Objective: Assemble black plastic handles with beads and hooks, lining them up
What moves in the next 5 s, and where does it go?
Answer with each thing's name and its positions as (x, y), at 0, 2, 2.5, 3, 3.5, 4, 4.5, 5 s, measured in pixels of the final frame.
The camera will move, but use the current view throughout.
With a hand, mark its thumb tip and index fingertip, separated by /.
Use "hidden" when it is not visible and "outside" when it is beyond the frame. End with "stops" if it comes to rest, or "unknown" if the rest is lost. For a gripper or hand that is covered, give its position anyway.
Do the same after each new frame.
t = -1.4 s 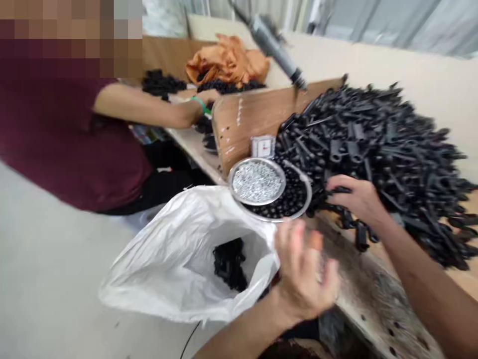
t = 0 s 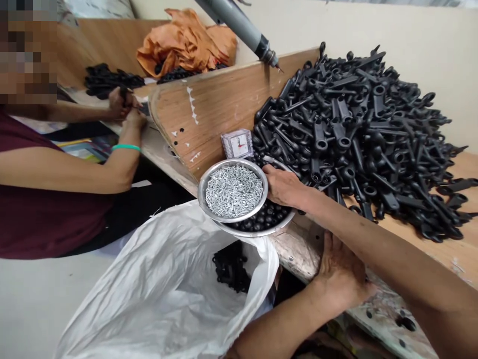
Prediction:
black plastic handle: hidden hidden hidden (455, 274) outside outside outside outside
right hand: (265, 189)/(261, 183) (458, 332)/(437, 315) outside/(473, 319) outside outside outside outside outside

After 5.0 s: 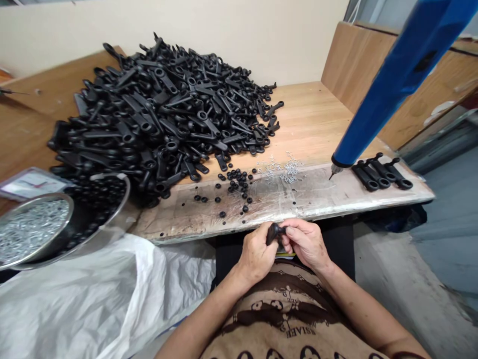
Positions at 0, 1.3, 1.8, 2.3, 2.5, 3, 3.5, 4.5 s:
black plastic handle: (273, 234) (355, 175) stops
black plastic handle: hidden hidden hidden hidden hidden (232, 188) (242, 200) (272, 219)
small black bead: (283, 230) hidden hidden hidden (349, 163) stops
small black bead: hidden hidden hidden hidden (258, 165) (273, 209) (271, 232) (285, 214)
left hand: (272, 239)/(277, 238) (233, 204)/(232, 196) (201, 165)/(201, 165) (221, 161)/(218, 156) (219, 161)/(217, 159) (238, 194)/(231, 182) (254, 205)/(246, 196) (276, 224)/(277, 210)
right hand: (287, 231)/(281, 229) (349, 167)/(353, 168) (268, 180)/(264, 181) (255, 171)/(254, 174) (258, 166)/(253, 166) (276, 208)/(268, 205) (274, 230)/(265, 222) (290, 215)/(284, 211)

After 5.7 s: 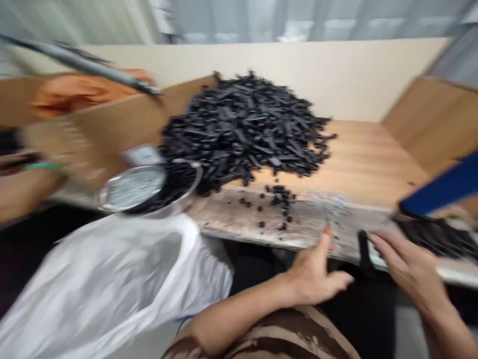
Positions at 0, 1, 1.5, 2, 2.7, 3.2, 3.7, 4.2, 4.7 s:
black plastic handle: (364, 253) (404, 230) stops
black plastic handle: hidden hidden hidden hidden (310, 253) (300, 241) (303, 249) (298, 249) (304, 249)
small black bead: hidden hidden hidden hidden (341, 254) (347, 253) (337, 249) (332, 250) (328, 248)
right hand: (375, 240)/(372, 240) (343, 240)/(345, 248) (294, 196)/(294, 198) (309, 199)/(303, 196) (341, 257)/(330, 245) (349, 254)/(340, 246) (340, 245)/(332, 247) (333, 251)/(323, 243) (330, 246)/(318, 244)

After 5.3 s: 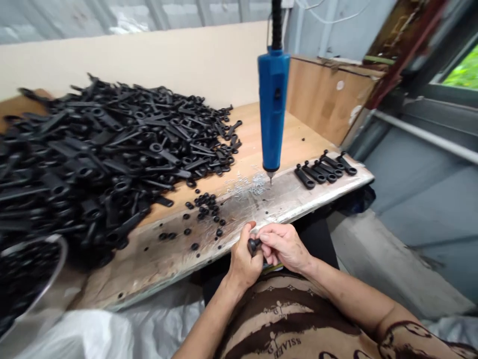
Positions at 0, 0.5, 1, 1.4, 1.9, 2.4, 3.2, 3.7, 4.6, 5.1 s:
black plastic handle: (253, 245) (338, 137) (327, 145) (327, 145) (327, 145) (327, 145) (327, 145) (322, 144) (326, 141) (326, 143)
left hand: (261, 244)/(256, 222) (233, 231)/(205, 214) (218, 226)/(192, 216) (221, 225)/(200, 215) (219, 224)/(203, 217) (220, 226)/(206, 217) (221, 225)/(209, 216) unknown
right hand: (264, 236)/(258, 242) (336, 122)/(338, 132) (339, 146)/(341, 146) (355, 169)/(349, 164) (322, 168)/(324, 165) (326, 166)/(334, 170) (299, 172)/(303, 172) (327, 145)/(326, 143) (323, 158)/(319, 158) (303, 196)/(300, 198)

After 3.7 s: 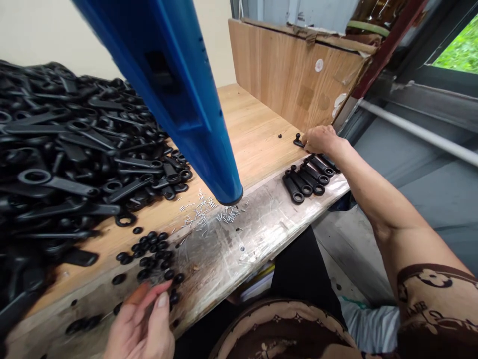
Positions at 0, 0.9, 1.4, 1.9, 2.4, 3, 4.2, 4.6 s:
black plastic handle: hidden hidden hidden hidden hidden hidden (98, 263) (130, 234)
black plastic handle: hidden hidden hidden hidden hidden hidden (121, 303) (127, 319)
small black bead: hidden hidden hidden hidden hidden hidden (219, 326) (207, 326)
right hand: (307, 144)/(306, 141) (304, 162)/(299, 161) (287, 228)/(283, 227) (161, 306)/(170, 304) (128, 354)/outside outside (224, 337)/(213, 320) (155, 347)/(144, 349)

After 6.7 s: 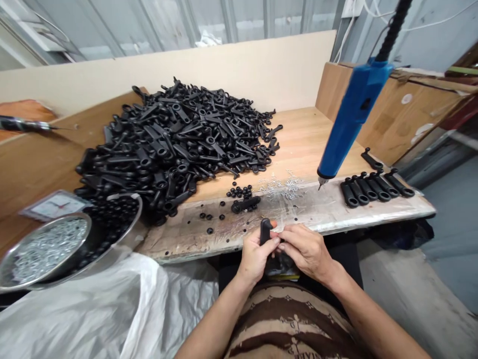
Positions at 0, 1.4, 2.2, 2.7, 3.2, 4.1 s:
black plastic handle: (265, 231) (291, 237) (319, 232) (341, 191) (355, 164) hidden
black plastic handle: (246, 204) (246, 204) (246, 204) (246, 204) (246, 203) (145, 245)
small black bead: hidden (300, 237) (340, 213) hidden hidden hidden
left hand: (280, 239)/(276, 226) (286, 244)/(288, 225) (306, 247)/(295, 214) (251, 222)/(247, 211) (242, 216)/(247, 208) (138, 243)/(142, 234)
right hand: (284, 245)/(275, 240) (305, 237)/(299, 237) (349, 213)/(340, 213) unknown

